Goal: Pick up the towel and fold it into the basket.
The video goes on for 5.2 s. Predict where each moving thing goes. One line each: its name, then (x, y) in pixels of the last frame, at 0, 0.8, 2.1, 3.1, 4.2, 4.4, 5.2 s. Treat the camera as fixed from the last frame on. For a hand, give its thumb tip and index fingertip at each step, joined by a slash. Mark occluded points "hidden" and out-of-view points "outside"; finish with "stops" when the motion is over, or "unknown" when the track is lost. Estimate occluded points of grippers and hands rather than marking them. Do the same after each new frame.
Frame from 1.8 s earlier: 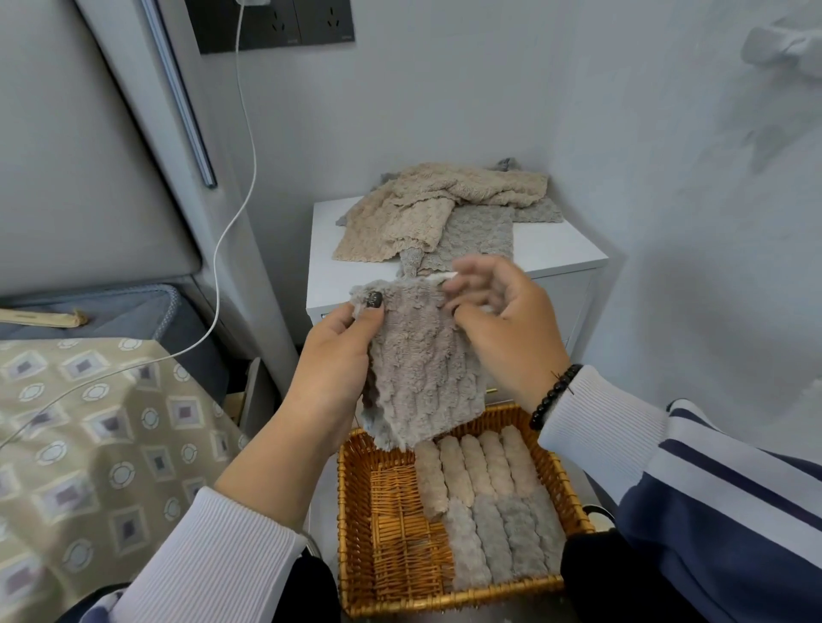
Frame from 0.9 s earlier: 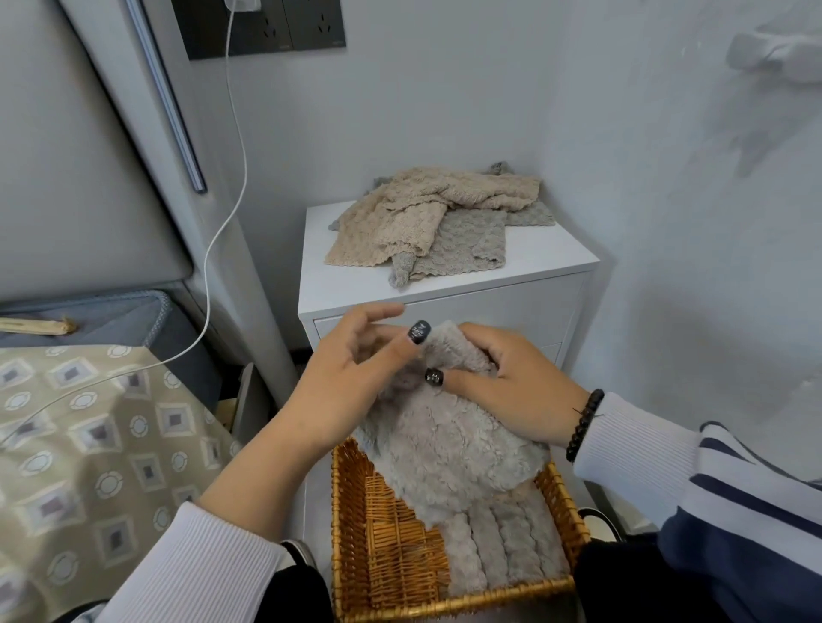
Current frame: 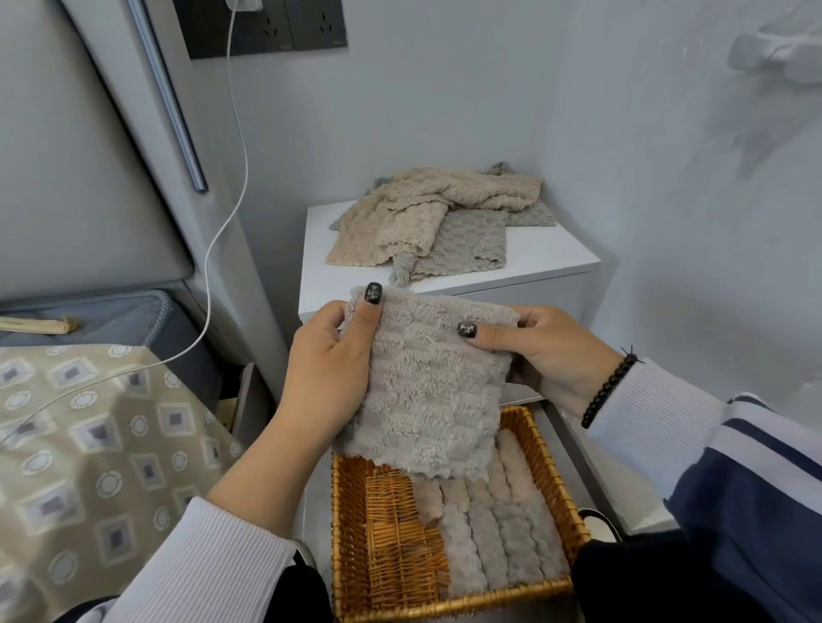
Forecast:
gray textured towel: (426, 383) (429, 356) (476, 362) (458, 351) (480, 404) (477, 421) (382, 392)
left hand: (377, 285)/(371, 329) (402, 329)/(401, 315) (458, 374)/(476, 350) (402, 367)/(417, 323) (448, 420)/(428, 385) (448, 437)/(440, 365) (372, 395)/(379, 399)
right hand: (467, 339)/(454, 330) (457, 327)/(444, 320) (475, 331)/(464, 332) (507, 350)/(470, 321) (501, 400)/(526, 376) (501, 452)/(479, 377) (377, 421)/(389, 400)

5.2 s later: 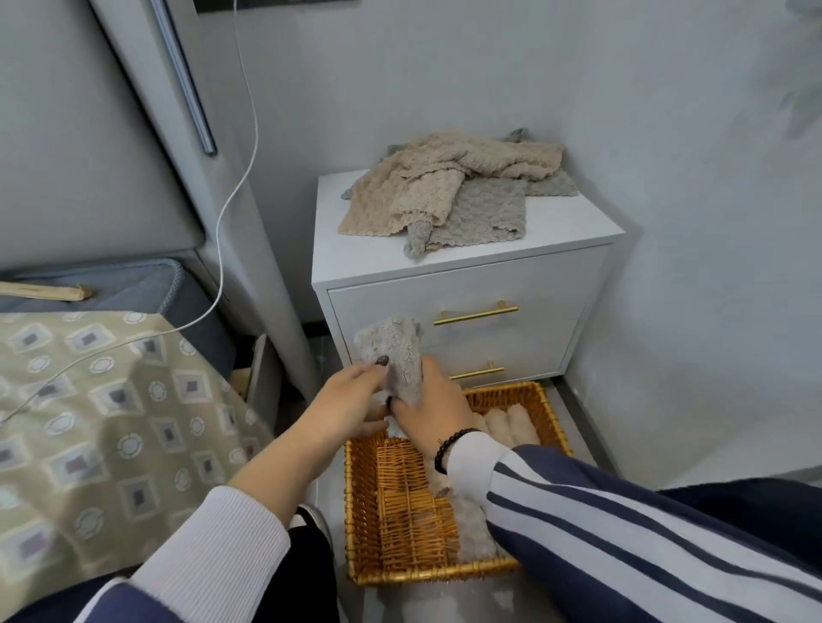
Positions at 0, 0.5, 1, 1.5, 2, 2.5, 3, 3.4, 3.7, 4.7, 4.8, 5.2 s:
gray textured towel: (396, 364) (405, 464) (410, 483) (422, 513) (438, 511) (438, 505) (439, 500) (437, 489) (433, 527) (445, 497) stops
left hand: (387, 366)/(393, 371) (413, 444)/(398, 451) (422, 454)/(396, 466) (422, 481)/(410, 499) (437, 455)/(431, 497) (412, 420)/(414, 447) (436, 408)/(438, 431) (450, 452)/(438, 439) (446, 460)/(436, 444) (451, 459)/(436, 437) (447, 466)/(435, 439) (451, 466)/(427, 431)
right hand: (391, 392)/(402, 372) (400, 495)/(401, 452) (405, 527)/(413, 474) (413, 548)/(431, 507) (438, 546)/(454, 515) (415, 511)/(415, 502) (413, 534)/(407, 503) (413, 526)/(407, 506) (425, 539)/(413, 497) (421, 530)/(418, 518) (420, 527)/(417, 515) (417, 535)/(413, 515)

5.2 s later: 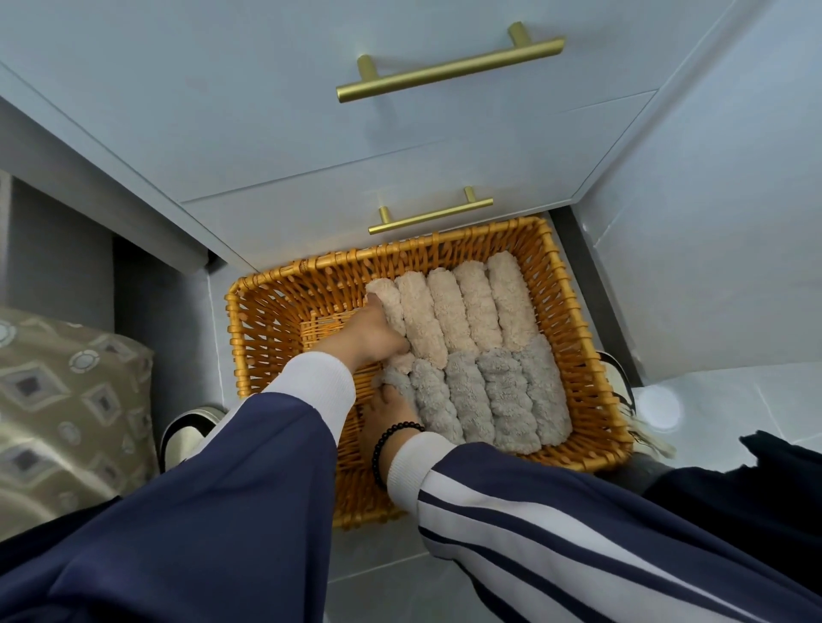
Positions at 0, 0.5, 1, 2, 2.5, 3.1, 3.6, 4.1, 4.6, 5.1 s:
gray textured towel: (398, 388) (385, 432) stops
left hand: (406, 346)/(370, 295) (403, 339)/(375, 304) (412, 370)/(377, 305) unknown
right hand: (362, 435)/(357, 405) (413, 404)/(389, 390) (465, 390)/(442, 365) outside outside outside unknown

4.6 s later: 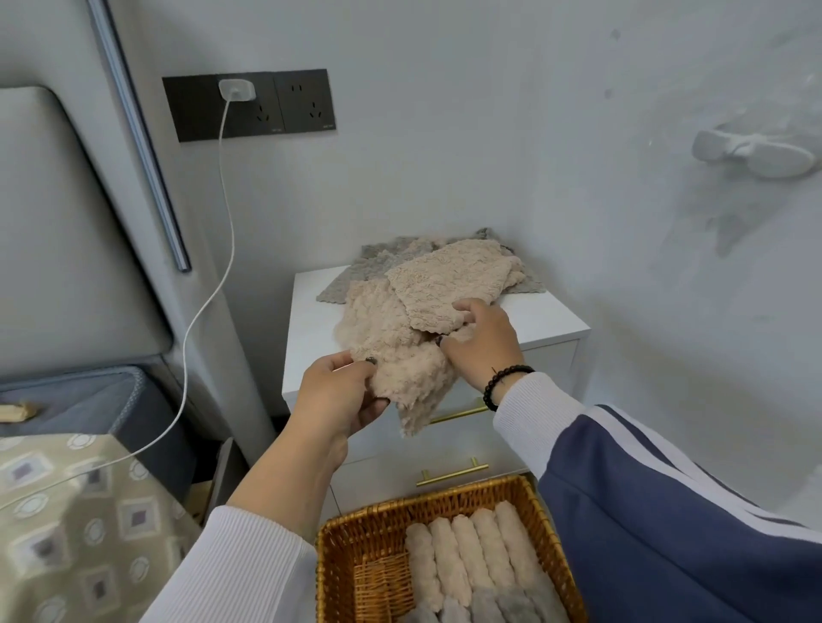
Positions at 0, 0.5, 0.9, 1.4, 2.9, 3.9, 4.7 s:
beige textured towel: (452, 284) (456, 274) (465, 289) (514, 327) (473, 454) (437, 426) (448, 482)
beige textured towel: (396, 349) (393, 339) (393, 321) (407, 313) (427, 319) stops
left hand: (372, 368)/(371, 357) (385, 359)/(387, 357) (443, 352)/(428, 327) (453, 369)/(451, 343) (488, 485)/(488, 443) (340, 388)/(344, 382) (424, 394)/(448, 405)
right hand: (444, 334)/(450, 303) (446, 301)/(441, 296) (501, 278)/(491, 285) (619, 290)/(609, 319) (495, 314)/(508, 344) (571, 332)/(575, 361) (494, 370)/(490, 397)

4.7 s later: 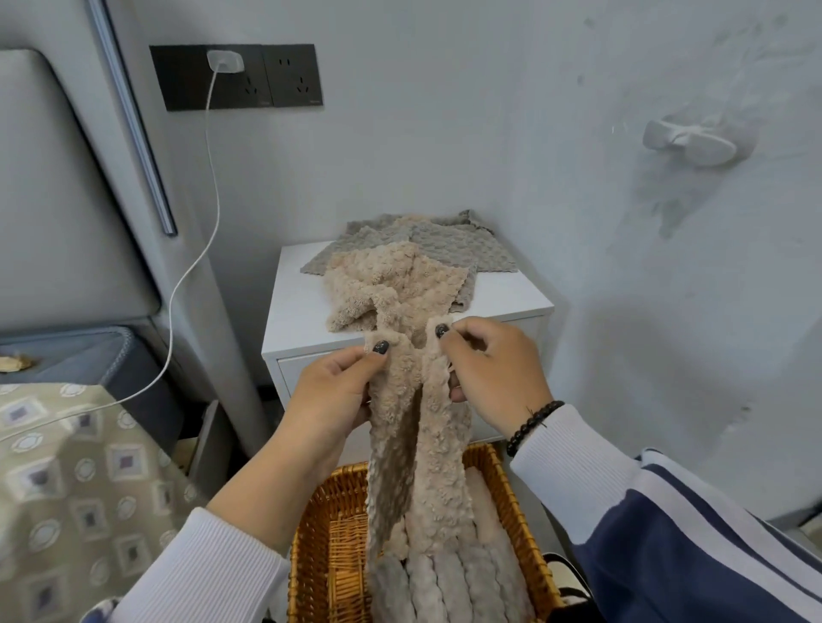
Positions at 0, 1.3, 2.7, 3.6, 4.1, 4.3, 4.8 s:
beige textured towel: (417, 443) (422, 441) (411, 458) (399, 431) (406, 418) (392, 447) (401, 421)
left hand: (385, 350)/(404, 359) (387, 349)/(416, 358) (406, 404)/(415, 364) (354, 382)/(367, 349) (389, 387)/(374, 361) (372, 377)/(367, 347) (361, 371)/(356, 339)
right hand: (446, 330)/(443, 355) (407, 349)/(404, 331) (404, 340)/(418, 355) (428, 360)/(461, 351) (419, 338)/(439, 316) (420, 347)/(414, 335) (402, 354)/(404, 346)

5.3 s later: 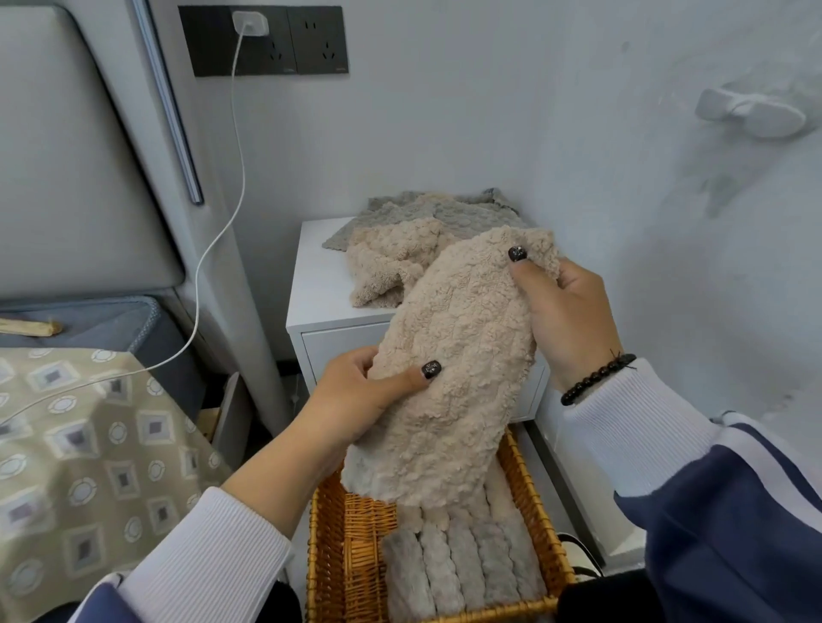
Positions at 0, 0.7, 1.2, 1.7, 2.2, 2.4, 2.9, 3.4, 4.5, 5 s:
beige textured towel: (452, 370) (483, 343) (483, 360) (449, 356) (423, 364) (428, 363) (426, 378) (419, 372) (433, 385) (443, 402)
left hand: (437, 374)/(421, 358) (537, 471)/(458, 346) (428, 406)/(451, 391) (358, 323)/(378, 326) (308, 317)/(321, 338) (318, 318)/(323, 345) (370, 334)/(390, 346) (385, 339)/(420, 339) (419, 350)/(403, 321) (405, 345)/(382, 321)
right hand: (505, 248)/(493, 268) (510, 282)/(496, 267) (546, 261)/(541, 276) (553, 263)/(539, 286) (503, 310)/(509, 318) (511, 294)/(529, 319) (458, 315)/(465, 309) (400, 354)/(397, 318) (448, 324)/(447, 335) (432, 332)/(432, 320)

